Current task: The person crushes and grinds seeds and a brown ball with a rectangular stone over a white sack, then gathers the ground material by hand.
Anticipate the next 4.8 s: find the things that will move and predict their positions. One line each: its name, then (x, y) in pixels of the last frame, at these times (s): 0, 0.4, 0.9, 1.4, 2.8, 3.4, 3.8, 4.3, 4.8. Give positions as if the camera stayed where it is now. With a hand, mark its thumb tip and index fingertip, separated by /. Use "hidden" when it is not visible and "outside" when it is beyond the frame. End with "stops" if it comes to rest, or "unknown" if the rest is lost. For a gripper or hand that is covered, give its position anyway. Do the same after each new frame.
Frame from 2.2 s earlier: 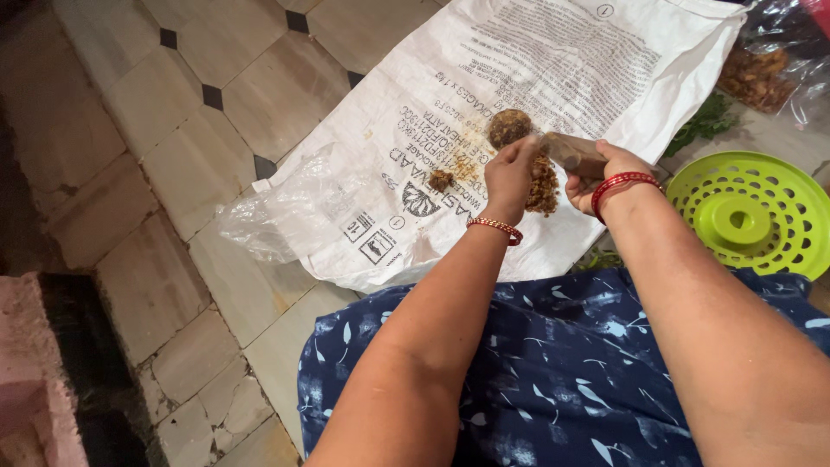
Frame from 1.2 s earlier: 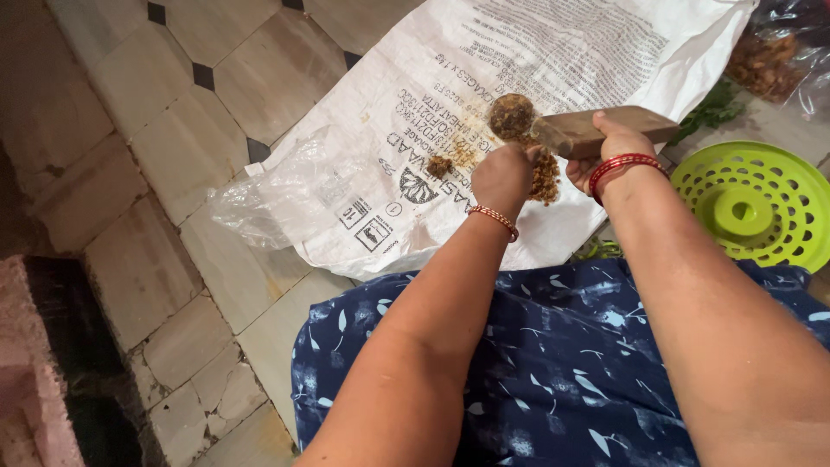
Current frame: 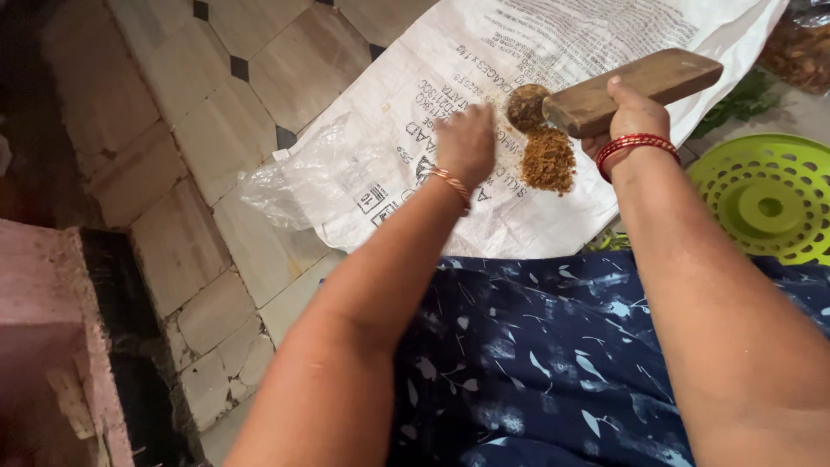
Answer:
rectangular brown stone block: (632, 91) (600, 91) (510, 141) (522, 142) (526, 141) (552, 100) (553, 91) (523, 101) (528, 93)
small brown lump: (451, 155) (451, 155) (445, 154) (454, 154) (452, 154) (482, 164) (492, 167) stops
left hand: (484, 140)/(483, 120) (425, 174)/(408, 136) (446, 169)/(432, 153) (458, 172)/(453, 159) (449, 150)/(442, 148) (465, 169)/(483, 156) (488, 167)/(484, 172) stops
right hand: (618, 77)/(608, 89) (562, 106)/(592, 111) (494, 178)/(530, 167) (499, 176)/(538, 168) (503, 173)/(543, 166) (526, 137)/(563, 126) (525, 130)/(562, 123) (507, 146)/(539, 123) (509, 141)/(539, 121)

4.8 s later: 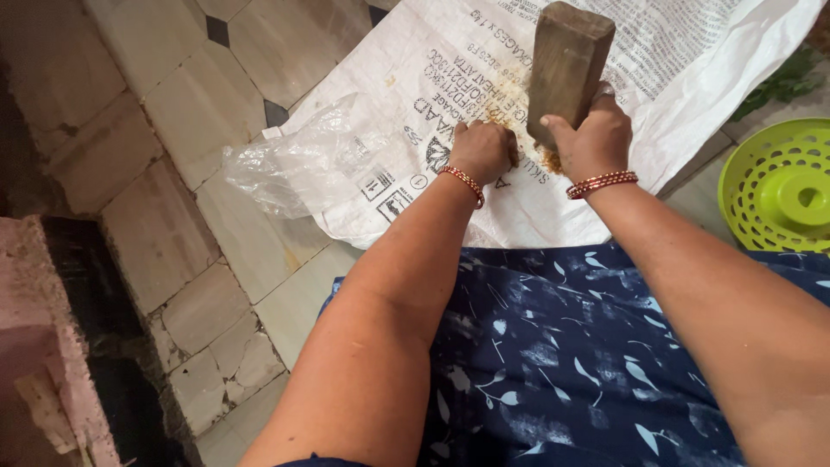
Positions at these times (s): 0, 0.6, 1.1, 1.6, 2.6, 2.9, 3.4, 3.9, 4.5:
rectangular brown stone block: (568, 73) (571, 90) (573, 80) (581, 69) (549, 85) (577, 56) (566, 66) (552, 96) (569, 89)

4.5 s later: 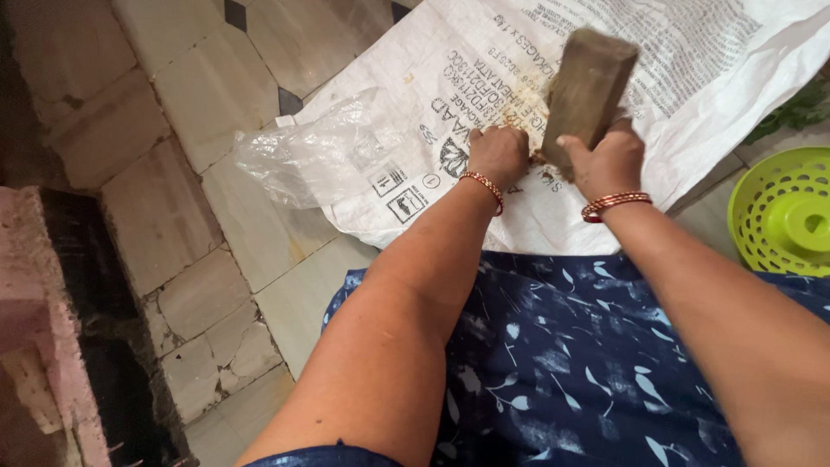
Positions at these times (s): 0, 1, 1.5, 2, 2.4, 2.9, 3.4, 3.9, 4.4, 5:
rectangular brown stone block: (587, 96) (590, 92) (583, 122) (599, 89) (593, 105) (608, 97) (592, 115) (571, 129) (573, 132) (603, 101)
small brown lump: (536, 158) (529, 155) (529, 159) (476, 158) stops
left hand: (523, 154)/(520, 153) (512, 159)/(515, 152) (512, 165)/(515, 157) (543, 199)/(536, 150) (523, 204)/(512, 143) (525, 223)/(508, 153) (522, 232)/(507, 159) stops
right hand: (560, 140)/(595, 119) (558, 143)/(591, 123) (558, 162)/(585, 151) (563, 130)/(598, 110) (561, 143)/(595, 127) (567, 145)/(595, 135) (559, 156)/(584, 146) (556, 160)/(580, 153) (555, 162)/(583, 153) (568, 147)/(597, 134)

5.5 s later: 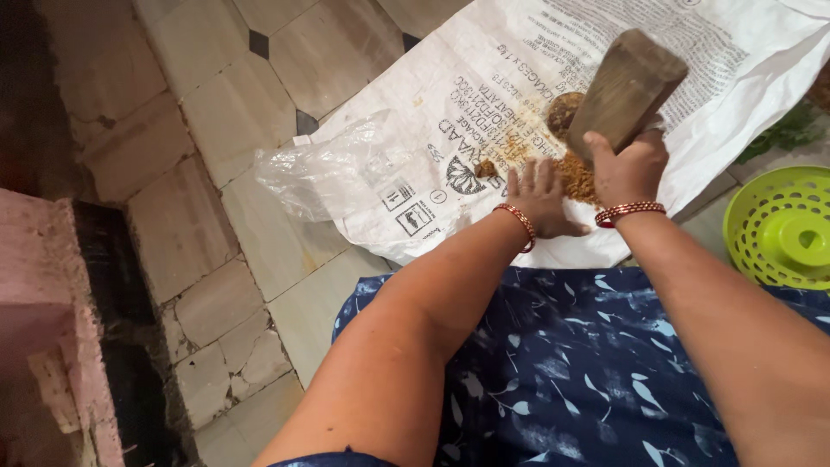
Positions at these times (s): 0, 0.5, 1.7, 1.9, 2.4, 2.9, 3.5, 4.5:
rectangular brown stone block: (625, 95) (565, 146) (586, 104) (577, 115) (589, 106) (604, 98) (586, 109) (578, 128)
small brown lump: (485, 169) hidden (535, 168) (534, 168) (540, 169) (546, 165) (547, 169) hidden
left hand: (584, 234)/(552, 168) (507, 194)/(484, 143) (528, 171)/(517, 169) (527, 169)/(516, 167) (538, 174)/(523, 169) (538, 170)/(527, 166) (489, 151)/(490, 144) (529, 194)/(526, 145)
right hand: (587, 137)/(620, 122) (549, 182)/(578, 160) (560, 146)/(590, 133) (555, 153)/(590, 134) (562, 147)/(595, 131) (571, 140)/(607, 123) (565, 147)/(596, 131) (560, 160)/(592, 142)

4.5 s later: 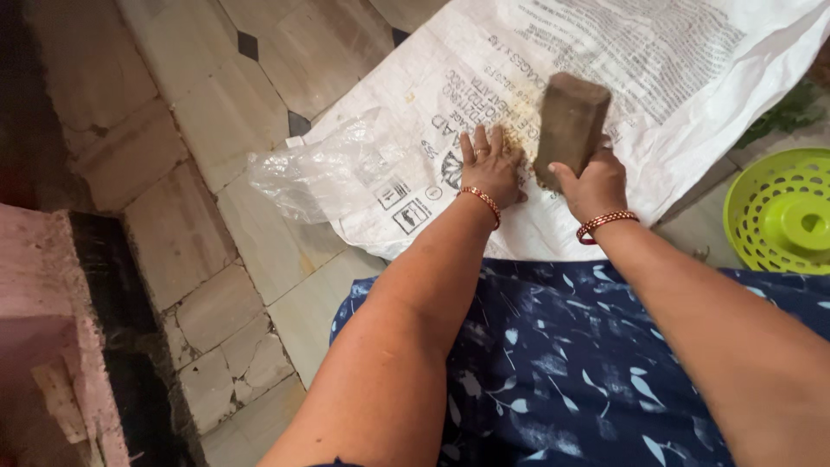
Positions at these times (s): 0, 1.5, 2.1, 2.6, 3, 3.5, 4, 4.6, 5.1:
rectangular brown stone block: (571, 128) (573, 128) (581, 103) (562, 130) (581, 127) (608, 88) (583, 96) (570, 123) (573, 122)
left hand: (524, 196)/(520, 147) (523, 213)/(520, 149) (525, 213)/(520, 150) (523, 213)/(520, 150) (525, 213)/(520, 150) (522, 215)/(538, 154) (526, 212)/(533, 150) stops
right hand: (554, 161)/(585, 142) (554, 166)/(585, 144) (554, 151)/(583, 127) (549, 166)/(581, 140) (557, 167)/(592, 151) (570, 134)/(607, 116) (557, 141)/(589, 123) (554, 155)/(587, 133) (555, 155)/(587, 133)

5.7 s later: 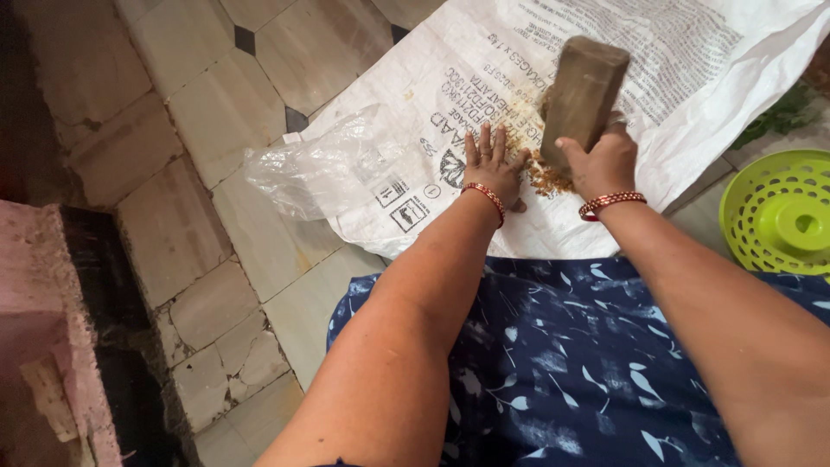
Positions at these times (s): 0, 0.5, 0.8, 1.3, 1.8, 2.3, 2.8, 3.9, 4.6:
rectangular brown stone block: (582, 101) (582, 99) (576, 111) (572, 113) (569, 118) (578, 105) (574, 98) (587, 109) (643, 87)
left hand: (523, 210)/(527, 147) (522, 209)/(527, 147) (522, 210)/(528, 147) (522, 210)/(527, 147) (522, 209)/(527, 146) (522, 210)/(527, 146) (522, 209)/(526, 146) (522, 211)/(527, 147) (515, 190)/(523, 153)
right hand: (559, 142)/(589, 127) (556, 140)/(592, 121) (552, 147)/(585, 128) (552, 152)/(582, 134) (552, 153)/(585, 132) (558, 143)/(591, 122) (551, 142)/(584, 120) (566, 141)/(600, 123) (600, 126)/(641, 115)

